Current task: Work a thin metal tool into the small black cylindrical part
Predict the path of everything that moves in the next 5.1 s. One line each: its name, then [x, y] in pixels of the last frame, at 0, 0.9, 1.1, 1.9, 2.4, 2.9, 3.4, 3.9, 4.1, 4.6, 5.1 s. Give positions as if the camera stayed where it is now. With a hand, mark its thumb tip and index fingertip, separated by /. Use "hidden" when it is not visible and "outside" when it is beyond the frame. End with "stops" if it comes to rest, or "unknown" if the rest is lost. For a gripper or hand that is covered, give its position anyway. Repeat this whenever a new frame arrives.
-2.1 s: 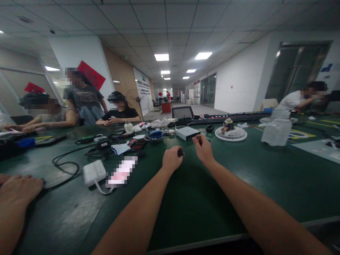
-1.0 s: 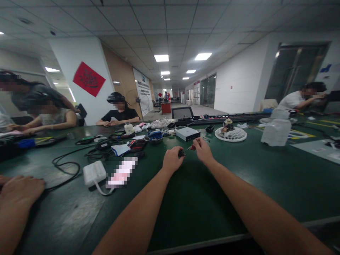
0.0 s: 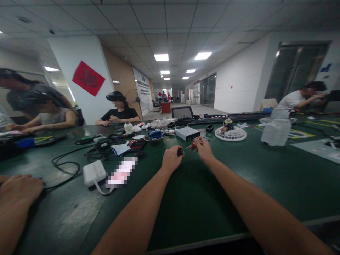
screwdriver with amber and red handle: [193, 144] [193, 143] [193, 145] [194, 145] [209, 151] [206, 153] [202, 151] [202, 150] [201, 150] [202, 149] [196, 142]
left hand: [183, 156]/[182, 150] [183, 156]/[183, 150] [183, 156]/[183, 150] [183, 156]/[183, 150] [183, 156]/[183, 151] [184, 158]/[184, 152] [186, 159]/[188, 152] [186, 160]/[188, 154] [186, 160]/[189, 153] [185, 158]/[188, 152] [182, 155]/[183, 149]
right hand: [194, 139]/[194, 142] [194, 139]/[194, 142] [193, 140]/[193, 143] [193, 140]/[193, 143] [192, 150]/[195, 152] [192, 157]/[192, 154] [189, 154]/[189, 152] [189, 155]/[190, 154] [189, 155]/[189, 153] [189, 153]/[189, 152] [193, 139]/[191, 140]

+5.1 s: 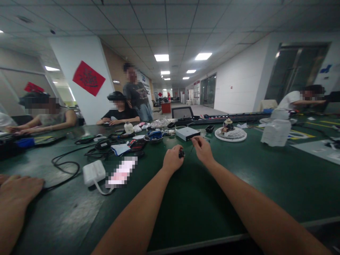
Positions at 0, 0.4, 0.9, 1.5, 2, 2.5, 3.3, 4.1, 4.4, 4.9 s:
screwdriver with amber and red handle: [196, 142] [194, 144] [193, 145] [193, 145] [194, 145] [194, 145] [204, 153] [201, 151] stops
right hand: [193, 139]/[191, 141] [193, 140]/[192, 143] [195, 139]/[194, 143] [194, 139]/[194, 143] [193, 140]/[193, 144] [196, 138]/[195, 143] [191, 157]/[191, 155] [188, 155]/[187, 154] stops

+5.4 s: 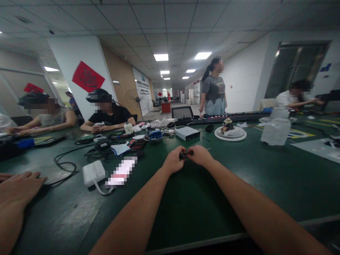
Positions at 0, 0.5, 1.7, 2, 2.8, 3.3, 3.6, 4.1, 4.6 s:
screwdriver with amber and red handle: [201, 150] [201, 151] [194, 144] [194, 144] [194, 145] [194, 145] [193, 145] [197, 141] [208, 153]
right hand: [188, 155]/[188, 155] [188, 156]/[188, 156] [195, 137]/[193, 140] [194, 138]/[193, 142] [194, 138]/[193, 142] [194, 138]/[193, 143] [193, 139]/[192, 144] [196, 143]/[195, 143] [194, 158]/[194, 154]

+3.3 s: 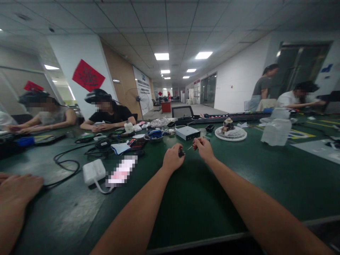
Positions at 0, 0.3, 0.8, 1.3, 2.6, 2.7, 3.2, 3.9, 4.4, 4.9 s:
screwdriver with amber and red handle: [195, 145] [193, 145] [198, 141] [209, 153] [203, 150] [203, 150] [203, 150] [197, 144] [194, 144] [194, 145]
right hand: [194, 138]/[193, 143] [194, 138]/[193, 143] [196, 143]/[196, 143] [194, 157]/[195, 154] [189, 154]/[189, 153] [188, 154]/[189, 154] [188, 154]/[189, 154] [198, 135]/[195, 141] [196, 136]/[194, 143] [194, 138]/[193, 144]

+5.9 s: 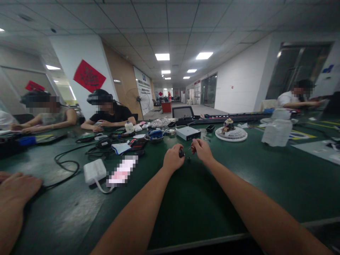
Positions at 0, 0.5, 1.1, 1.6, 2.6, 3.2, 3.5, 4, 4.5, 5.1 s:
screwdriver with amber and red handle: [195, 145] [193, 143] [202, 150] [201, 150] [194, 143] [194, 146] stops
right hand: [193, 139]/[192, 146] [191, 144]/[192, 146] [189, 156]/[188, 152] [188, 154]/[185, 153] [190, 143]/[187, 144] [192, 138]/[192, 145] stops

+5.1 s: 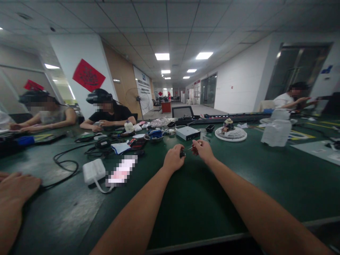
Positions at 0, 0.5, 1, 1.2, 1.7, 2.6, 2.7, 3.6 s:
screwdriver with amber and red handle: [195, 147] [194, 146] [195, 146] [195, 146] [202, 147] [194, 143] stops
left hand: [184, 157]/[184, 149] [183, 156]/[184, 149] [182, 156]/[183, 149] [182, 156]/[183, 149] [182, 157]/[183, 150] [184, 157]/[186, 151] [184, 158]/[186, 152] [184, 160]/[185, 156]
right hand: [192, 140]/[193, 146] [192, 140]/[193, 145] [193, 140]/[195, 145] [194, 138]/[195, 144] [201, 150]/[200, 147] [188, 154]/[191, 148] [188, 154]/[191, 149] [188, 155]/[191, 151]

